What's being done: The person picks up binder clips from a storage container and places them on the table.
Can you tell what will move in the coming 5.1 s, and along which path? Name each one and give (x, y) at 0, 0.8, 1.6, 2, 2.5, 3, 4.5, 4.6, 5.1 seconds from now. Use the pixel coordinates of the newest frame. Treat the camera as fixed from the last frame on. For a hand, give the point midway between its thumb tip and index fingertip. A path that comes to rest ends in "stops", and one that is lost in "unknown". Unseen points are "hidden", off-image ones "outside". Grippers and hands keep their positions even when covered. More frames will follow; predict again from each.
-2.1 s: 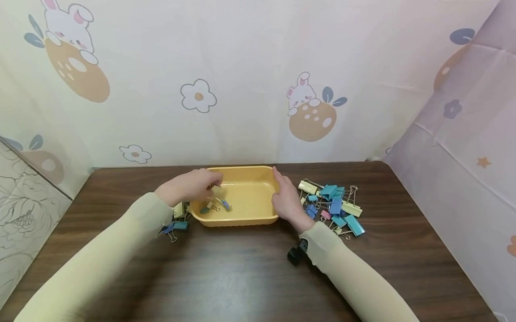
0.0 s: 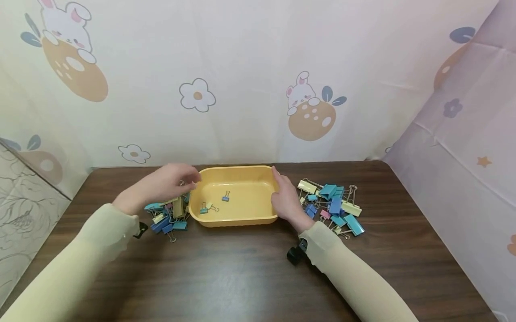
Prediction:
small yellow binder clip: (210, 207) hidden (208, 193) hidden hidden hidden hidden hidden hidden
left hand: (204, 187) (219, 205) (217, 197) (184, 196) (173, 206) (194, 200) (211, 206) (215, 207) (219, 207)

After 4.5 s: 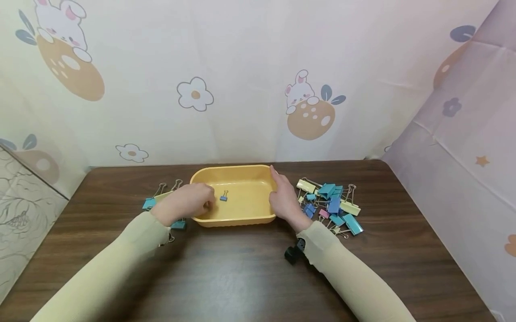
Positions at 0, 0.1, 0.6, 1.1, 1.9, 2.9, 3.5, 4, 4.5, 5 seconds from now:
left hand: (210, 207) (214, 208) (217, 208) (219, 208) (221, 209) (178, 201) (176, 199) (215, 189) (232, 197) (226, 202)

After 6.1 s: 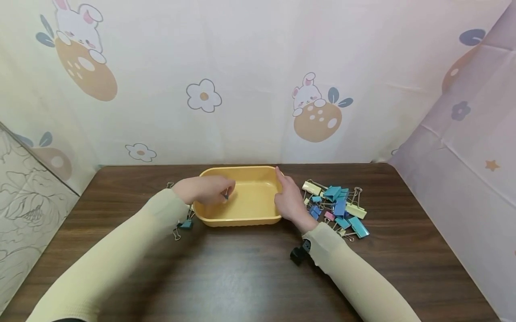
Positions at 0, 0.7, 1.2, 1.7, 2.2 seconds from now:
small blue binder clip: (225, 194) (189, 200) (171, 210) (158, 222) hidden
left hand: (233, 200) (195, 203) (176, 214) (163, 226) unknown

